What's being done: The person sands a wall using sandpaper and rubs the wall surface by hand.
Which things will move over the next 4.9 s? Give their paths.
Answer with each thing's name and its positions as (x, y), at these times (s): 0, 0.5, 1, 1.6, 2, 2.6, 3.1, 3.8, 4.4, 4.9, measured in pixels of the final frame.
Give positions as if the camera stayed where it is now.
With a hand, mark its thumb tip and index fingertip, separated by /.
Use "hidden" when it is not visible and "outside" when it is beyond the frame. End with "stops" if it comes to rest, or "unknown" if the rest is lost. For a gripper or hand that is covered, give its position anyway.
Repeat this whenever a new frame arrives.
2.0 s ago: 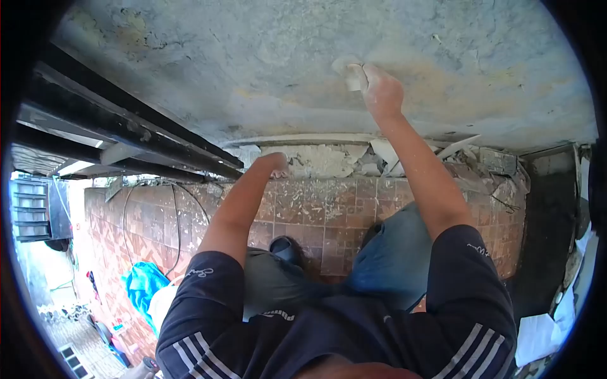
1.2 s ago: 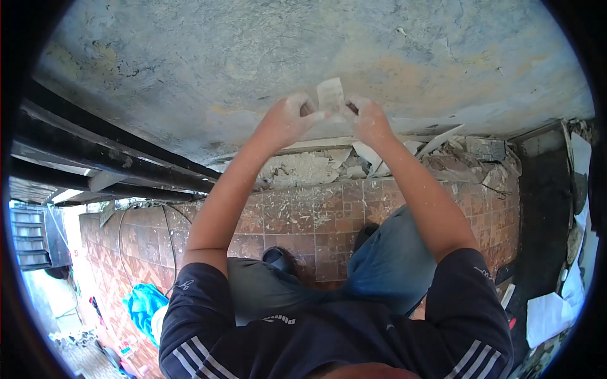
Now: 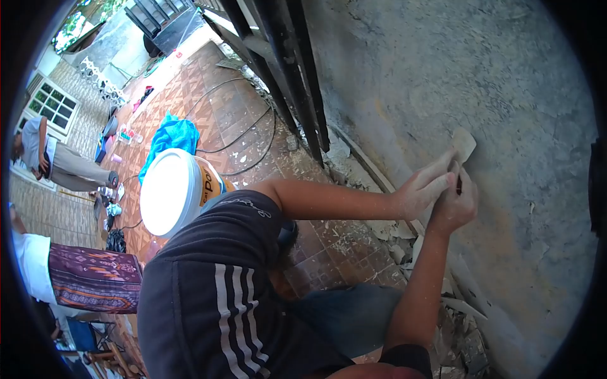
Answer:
folded piece of sandpaper: (461, 148) (467, 150) (401, 109) (371, 66) (368, 62) (388, 69) (400, 74) (429, 223) (437, 221) (504, 155)
left hand: (447, 179)/(451, 154) (492, 187)/(465, 146) (439, 134)/(407, 101) (402, 70)/(372, 51) (387, 68)/(363, 56) (394, 80)/(390, 69) (396, 83)/(402, 74) (430, 224)/(431, 224) (436, 204)/(434, 209) (382, 185)/(379, 174)
right hand: (455, 166)/(459, 166) (449, 208)/(456, 206) (403, 226)/(417, 221) (405, 223)/(413, 222) (396, 214)/(403, 213) (398, 219)/(406, 219) (400, 221)/(409, 221) (439, 230)/(456, 237) (441, 213)/(441, 210) (499, 173)/(507, 151)

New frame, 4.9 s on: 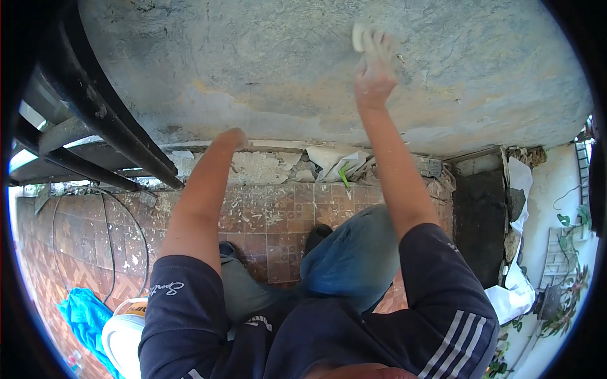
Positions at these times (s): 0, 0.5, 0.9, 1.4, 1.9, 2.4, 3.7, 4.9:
folded piece of sandpaper: (365, 39) (367, 41) (317, 114) (339, 61) (307, 105) (331, 67) (343, 56) (244, 131)
left hand: (251, 145)/(238, 141) (245, 146)/(229, 147) (236, 149)/(224, 147) (239, 149)/(225, 152) (240, 142)/(229, 150) (226, 147)/(219, 153) (226, 149)/(218, 155) (226, 153)/(224, 152)
right hand: (368, 53)/(368, 35) (369, 59)/(365, 39) (324, 124)/(315, 111) (350, 70)/(341, 55) (317, 109)/(304, 105) (342, 70)/(335, 57) (351, 65)/(344, 49) (234, 133)/(241, 130)

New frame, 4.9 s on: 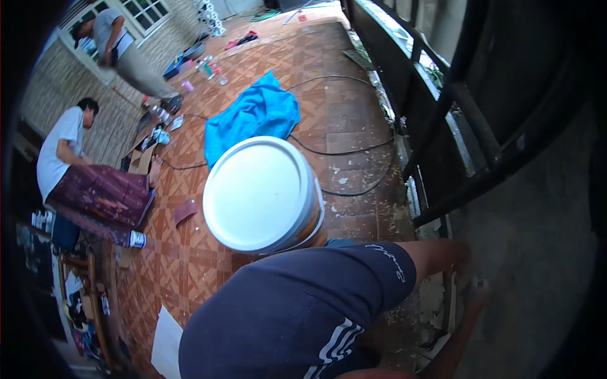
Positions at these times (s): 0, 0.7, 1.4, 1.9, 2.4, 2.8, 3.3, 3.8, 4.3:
folded piece of sandpaper: (477, 285) (474, 276) (478, 281) (476, 289) (467, 293) (459, 298) (461, 319) (480, 305) (533, 348)
left hand: (460, 275)/(458, 271) (474, 265)/(473, 264) (484, 268)/(485, 266) (486, 279)/(485, 276) (464, 284)/(464, 284) (463, 289)/(466, 287) (455, 321)/(467, 312) (487, 304)/(488, 300) (529, 350)/(537, 348)
right hand: (475, 277)/(476, 281) (480, 274)/(483, 268) (486, 284)/(485, 278) (483, 290)/(483, 284) (474, 295)/(473, 293) (463, 304)/(457, 304) (463, 310)/(459, 315) (444, 314)/(438, 319) (436, 305)/(435, 301)

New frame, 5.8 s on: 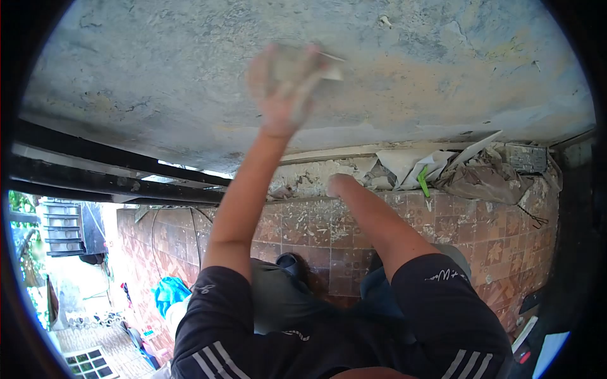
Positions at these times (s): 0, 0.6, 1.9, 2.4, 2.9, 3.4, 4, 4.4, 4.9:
folded piece of sandpaper: (313, 66) (301, 48) (318, 31) (346, 39) (372, 64) (364, 60) hidden hidden hidden
left hand: (303, 75)/(320, 69) (292, 60)/(311, 48) (312, 46)/(332, 40) (334, 53)/(345, 46) (350, 67)/(363, 61) (344, 70)/(359, 64) (295, 27)/(296, 16) (316, 40)/(323, 28) (306, 65)/(316, 56)
right hand: (334, 192)/(335, 190) (340, 192)/(340, 191) (339, 186)/(337, 184) (335, 185)/(335, 184) (335, 182)/(337, 180) (337, 186)/(338, 183) (333, 186)/(335, 183) (334, 187)/(335, 186) (350, 182)/(354, 184)

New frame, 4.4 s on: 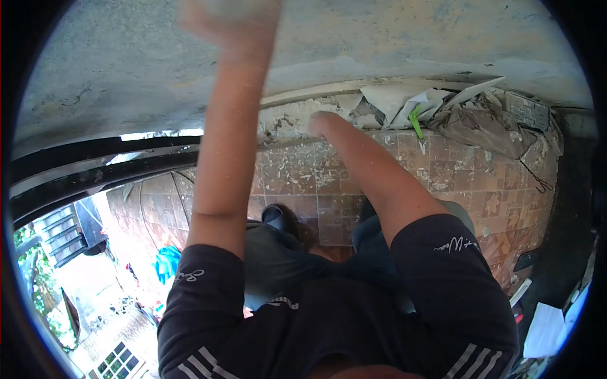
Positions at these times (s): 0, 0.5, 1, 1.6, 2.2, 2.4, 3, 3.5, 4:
folded piece of sandpaper: hidden hidden hidden hidden hidden hidden hidden (205, 80) (180, 97)
left hand: outside outside outside outside outside outside (189, 23)/(183, 14) (195, 92)/(196, 86) (171, 100)/(177, 86)
right hand: (313, 129)/(315, 128) (332, 123)/(337, 124) (336, 112)/(342, 91) (320, 112)/(321, 91) (324, 112)/(324, 94) (337, 112)/(342, 100) (301, 118)/(302, 114) (288, 120)/(296, 120) (243, 126)/(247, 124)

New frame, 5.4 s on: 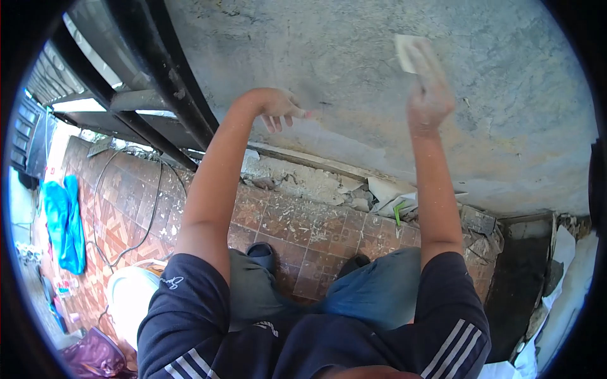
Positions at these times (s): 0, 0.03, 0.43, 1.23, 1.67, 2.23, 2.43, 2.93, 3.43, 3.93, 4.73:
folded piece of sandpaper: (412, 54) (421, 53) (436, 43) (402, 27) (389, 38) (411, 33) (355, 60) (367, 28) (329, 33) (285, 32) (290, 55)
left hand: (313, 115)/(297, 113) (310, 118)/(294, 116) (303, 136)/(292, 136) (299, 154)/(288, 154) (305, 161)/(293, 159) (305, 164)/(295, 162) (299, 165)/(288, 162) (285, 178)/(274, 183) (285, 180)/(279, 178) (296, 172)/(292, 170) (292, 170)/(288, 165)
right hand: (423, 65)/(413, 45) (432, 64)/(421, 44) (431, 50)/(446, 34) (360, 35)/(418, 20) (341, 50)/(389, 24) (360, 31)/(416, 18) (324, 71)/(362, 46) (328, 43)/(372, 13) (300, 61)/(334, 17) (278, 68)/(276, 23) (297, 66)/(269, 51)

